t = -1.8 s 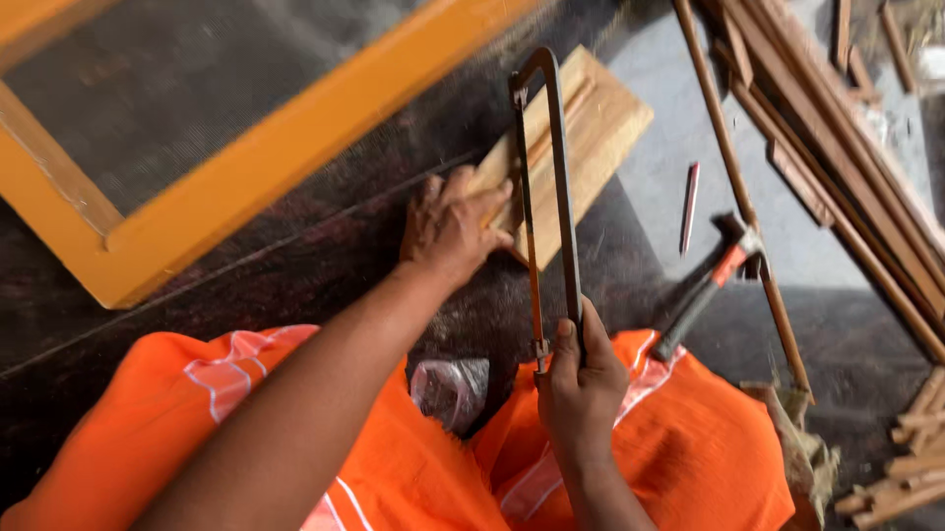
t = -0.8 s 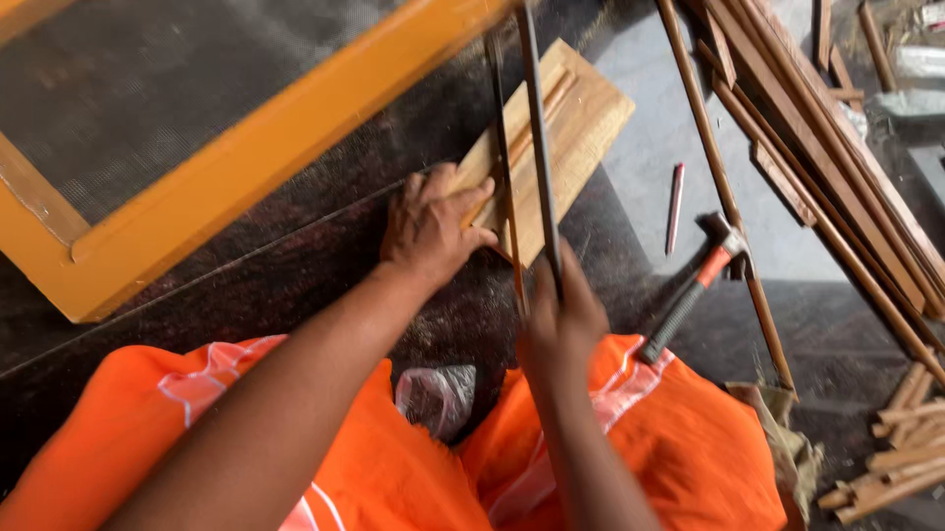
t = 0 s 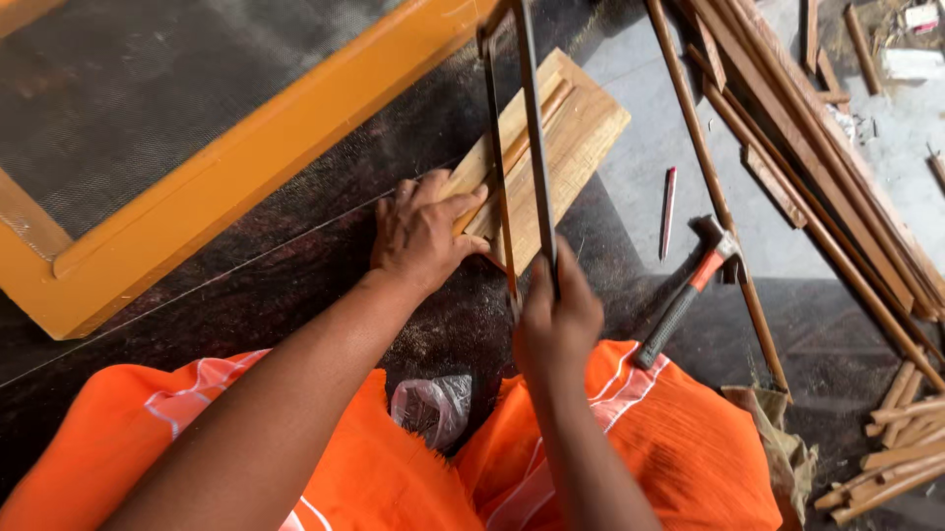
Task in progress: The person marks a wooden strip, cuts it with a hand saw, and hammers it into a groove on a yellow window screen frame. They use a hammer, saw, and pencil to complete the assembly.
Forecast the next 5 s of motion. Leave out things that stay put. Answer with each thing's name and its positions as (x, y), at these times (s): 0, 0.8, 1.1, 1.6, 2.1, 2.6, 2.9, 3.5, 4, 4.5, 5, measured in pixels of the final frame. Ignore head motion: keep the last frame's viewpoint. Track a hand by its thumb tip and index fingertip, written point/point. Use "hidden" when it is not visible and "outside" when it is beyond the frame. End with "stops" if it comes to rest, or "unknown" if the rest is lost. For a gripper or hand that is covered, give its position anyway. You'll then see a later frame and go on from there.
hacksaw: (523, 148) (529, 192) (531, 199) (530, 207) (524, 151) (534, 201) (518, 183) (538, 214) (527, 223) (526, 213) (532, 214)
thin wooden beading strip: (496, 174) (497, 162) (499, 152) (496, 155) (497, 162) (507, 161) (499, 153) (502, 157) (499, 168) stops
left hand: (487, 256)/(481, 197) (489, 241)/(480, 185) (492, 242)/(477, 180) (480, 240)/(479, 172) (468, 235)/(486, 182) (473, 235)/(488, 181) (471, 232)/(487, 178) (469, 232)/(483, 173) (466, 234)/(484, 179) (464, 232)/(483, 178) (449, 224)/(481, 180)
right hand: (546, 285)/(549, 255) (547, 319)/(553, 285) (556, 320)/(556, 289) (558, 314)/(566, 275) (551, 275)/(553, 237) (544, 312)/(555, 271) (541, 331)/(548, 287) (561, 314)/(562, 275) (560, 319)/(564, 277) stops

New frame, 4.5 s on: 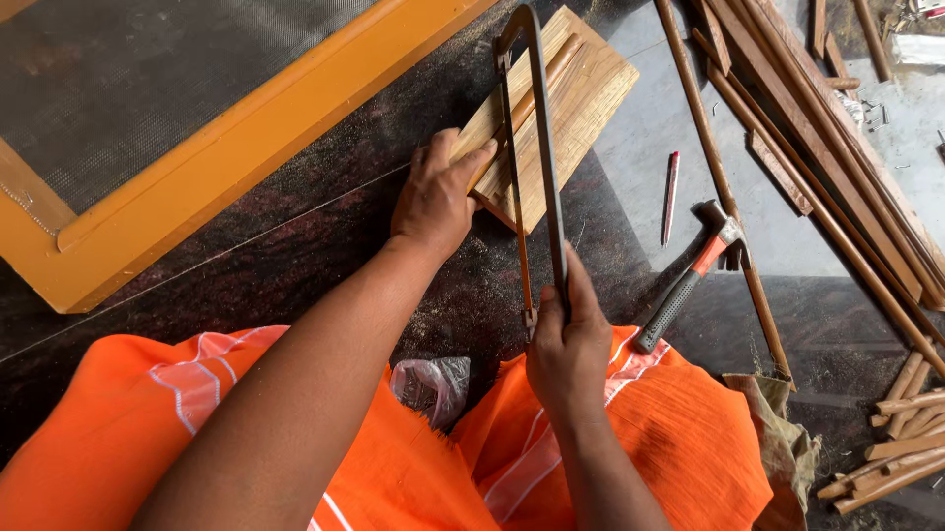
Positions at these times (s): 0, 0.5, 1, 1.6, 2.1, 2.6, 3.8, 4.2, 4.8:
hacksaw: (534, 170) (540, 172) (529, 97) (534, 171) (543, 129) (534, 203) (570, 199) (561, 201) (550, 188)
thin wooden beading strip: (508, 127) (505, 131) (513, 124) (515, 137) (512, 115) (514, 158) (540, 146) (534, 145) (532, 132)
left hand: (466, 196)/(489, 140) (452, 187)/(486, 143) (455, 189)/(491, 147) (460, 165)/(499, 141) (471, 172)/(502, 150) (460, 181)/(502, 157) (506, 207)/(515, 169) (506, 196)/(508, 167) (508, 172)/(514, 155)
right hand: (561, 288)/(576, 243) (563, 284)/(571, 245) (555, 227)/(564, 190) (553, 248)/(560, 210) (563, 242)/(570, 210) (552, 273)/(564, 236) (579, 310)/(595, 273) (576, 316)/(591, 278) (561, 318)/(571, 279)

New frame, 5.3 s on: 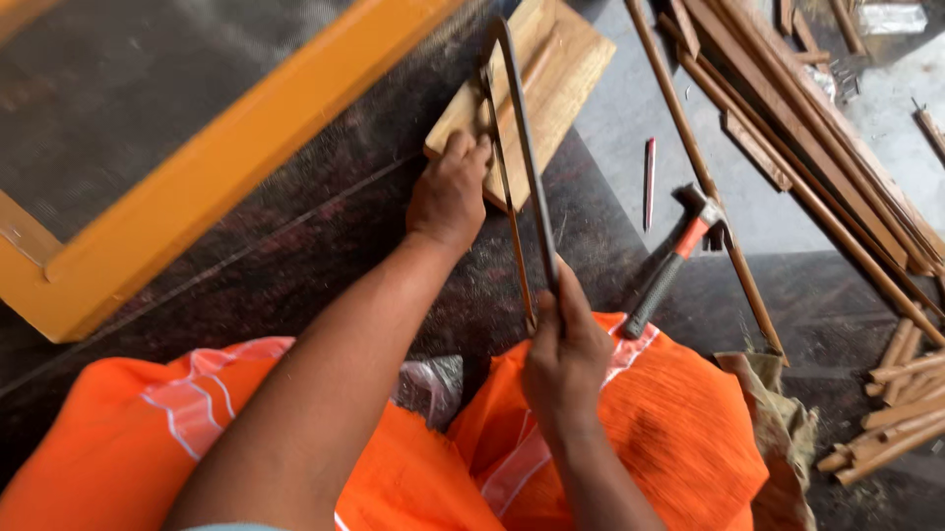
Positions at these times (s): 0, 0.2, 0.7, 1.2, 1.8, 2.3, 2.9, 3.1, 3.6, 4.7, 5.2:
hacksaw: (523, 177) (536, 194) (541, 139) (568, 148) (590, 156) (608, 159) (589, 158) (558, 152) (552, 152) stops
thin wooden beading strip: (502, 118) (511, 133) (511, 116) (501, 125) (530, 143) (540, 146) (515, 114) (515, 114) (508, 114) (501, 127) (508, 122)
left hand: (484, 165)/(491, 151) (484, 170)/(494, 149) (485, 174)/(498, 153) (480, 140)/(483, 124) (523, 163)/(521, 151) (520, 162)/(516, 152) (500, 140)/(492, 120) (503, 145)/(496, 126) (501, 145)/(494, 124) (494, 146)/(496, 126) (488, 146)/(498, 124)
right hand: (553, 302)/(564, 262) (555, 281)/(566, 241) (572, 256)/(581, 221) (586, 252)/(598, 216) (610, 245)/(623, 209) (631, 238)/(640, 205) (606, 235)/(616, 200) (586, 230)/(595, 196) (569, 230)/(580, 199) (561, 231)/(568, 200) (562, 228)/(563, 201)

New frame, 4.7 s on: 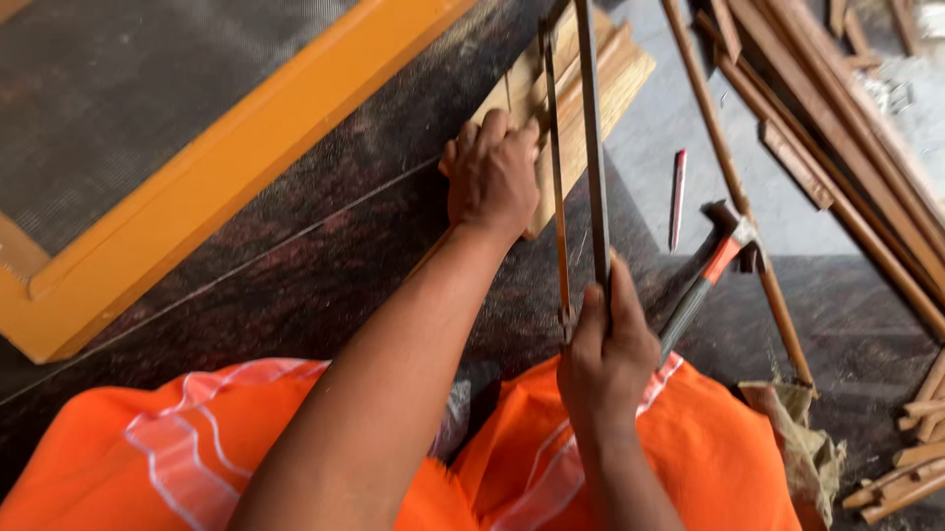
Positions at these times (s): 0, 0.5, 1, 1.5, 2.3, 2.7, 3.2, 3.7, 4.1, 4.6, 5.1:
hacksaw: (577, 162) (585, 157) (600, 109) (663, 149) (739, 326) (765, 385) (775, 439) stops
thin wooden beading strip: (539, 125) (546, 120) (557, 110) (548, 154) (426, 222) outside (54, 208) (266, 323) (281, 349) (237, 236) (219, 262)
yellow window screen frame: (148, 115) (148, 115) (148, 115) (148, 115) (148, 115) (148, 115) (117, 23) (317, 84) (326, 146) stops
left hand: (530, 147)/(534, 125) (523, 147)/(536, 122) (530, 146)/(541, 126) (548, 151)/(550, 127) (429, 154)/(429, 137) outside outside (194, 277)/(205, 262) (236, 339)/(245, 316) (110, 210)/(122, 201) (151, 230)/(115, 244)
right hand: (607, 254)/(616, 219) (607, 249)/(609, 218) (611, 223)/(618, 191) (704, 234)/(691, 210) (701, 323)/(696, 314) (725, 340)/(721, 340) (632, 331)/(637, 310) (635, 346)/(631, 331) (483, 442)/(495, 384) (326, 381)/(351, 339) (330, 341)/(329, 328)

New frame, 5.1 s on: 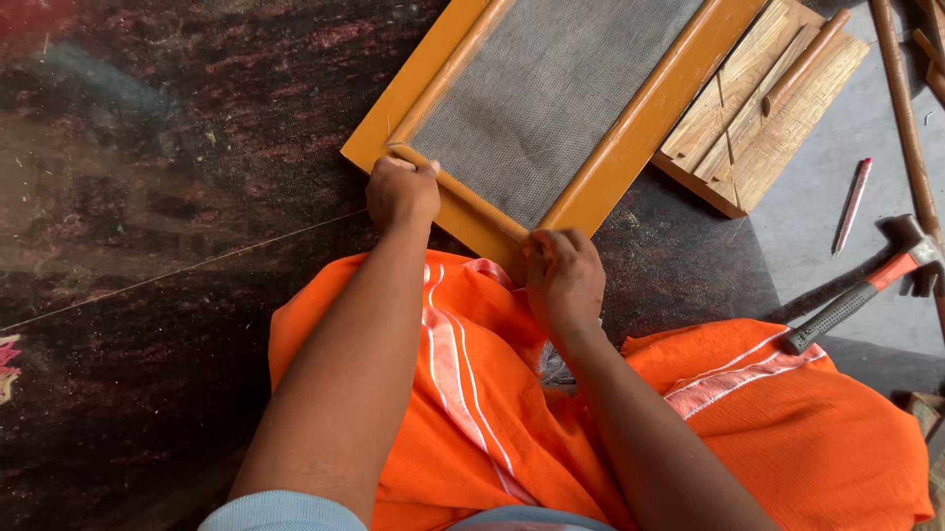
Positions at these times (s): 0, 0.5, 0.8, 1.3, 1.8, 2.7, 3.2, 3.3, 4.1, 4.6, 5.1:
thin wooden beading strip: (461, 192) (454, 186) (458, 188) (456, 194) (470, 205) (471, 202) (471, 202) (471, 202) (471, 202) (489, 196) (474, 189)
claw hammer with red and black handle: (867, 288) (867, 288) (867, 288) (867, 288) (867, 288) (905, 292) (889, 282) (880, 280) (904, 288) (605, 180) (506, 192)
left hand: (435, 162)/(412, 172) (429, 164)/(409, 168) (430, 166)/(412, 174) (428, 170)/(411, 179) (475, 188)/(467, 190) (569, 351)/(565, 352) (559, 321)/(554, 313) (550, 314)/(550, 303) (367, 172)/(366, 162) (432, 155)/(430, 152) (430, 155)/(428, 155)
right hand: (528, 243)/(529, 234) (523, 246)/(527, 243) (515, 251)/(525, 233) (528, 257)/(551, 242) (747, 250)/(748, 252) (892, 276)/(894, 286) (875, 283)/(878, 290) (871, 285)/(875, 290) (881, 279)/(883, 272) (603, 261)/(603, 231) (519, 248)/(521, 194)

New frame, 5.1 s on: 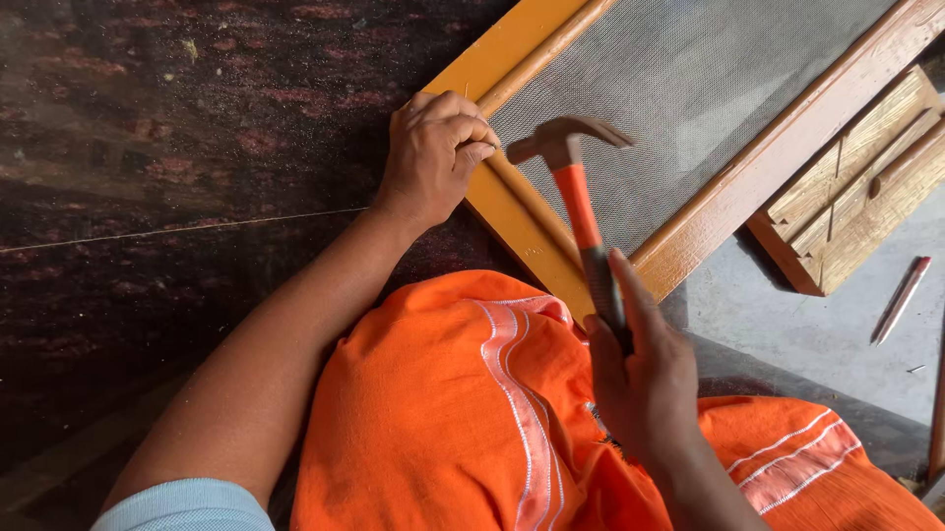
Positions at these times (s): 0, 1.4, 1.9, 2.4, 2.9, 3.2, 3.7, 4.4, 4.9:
thin wooden beading strip: (534, 204) (524, 206) (529, 210) (535, 215) (540, 209) (537, 202) (528, 194) (519, 192) (519, 192)
yellow window screen frame: (672, 111) (663, 111) (681, 114) (687, 111) (679, 90) (689, 84) (690, 76) (697, 71) (712, 101)
claw hammer with red and black handle: (585, 229) (679, 212) (651, 212) (650, 213) (641, 212) (620, 206) (552, 218) (555, 212) (614, 250)
left hand: (491, 145)/(489, 144) (485, 154)/(473, 99) (499, 158)/(458, 108) (530, 181)/(469, 109) (523, 176)/(454, 117) (521, 176)/(457, 118) (517, 174)/(456, 117) (492, 189)/(454, 112) (455, 161)/(467, 127)
right hand: (598, 320)/(621, 253) (594, 292)/(641, 295) (602, 289)/(640, 285) (603, 290)/(638, 286) (609, 293)/(637, 268) (597, 293)/(617, 245) (590, 298)/(592, 248) (579, 291)/(575, 236) (620, 331)/(629, 271)

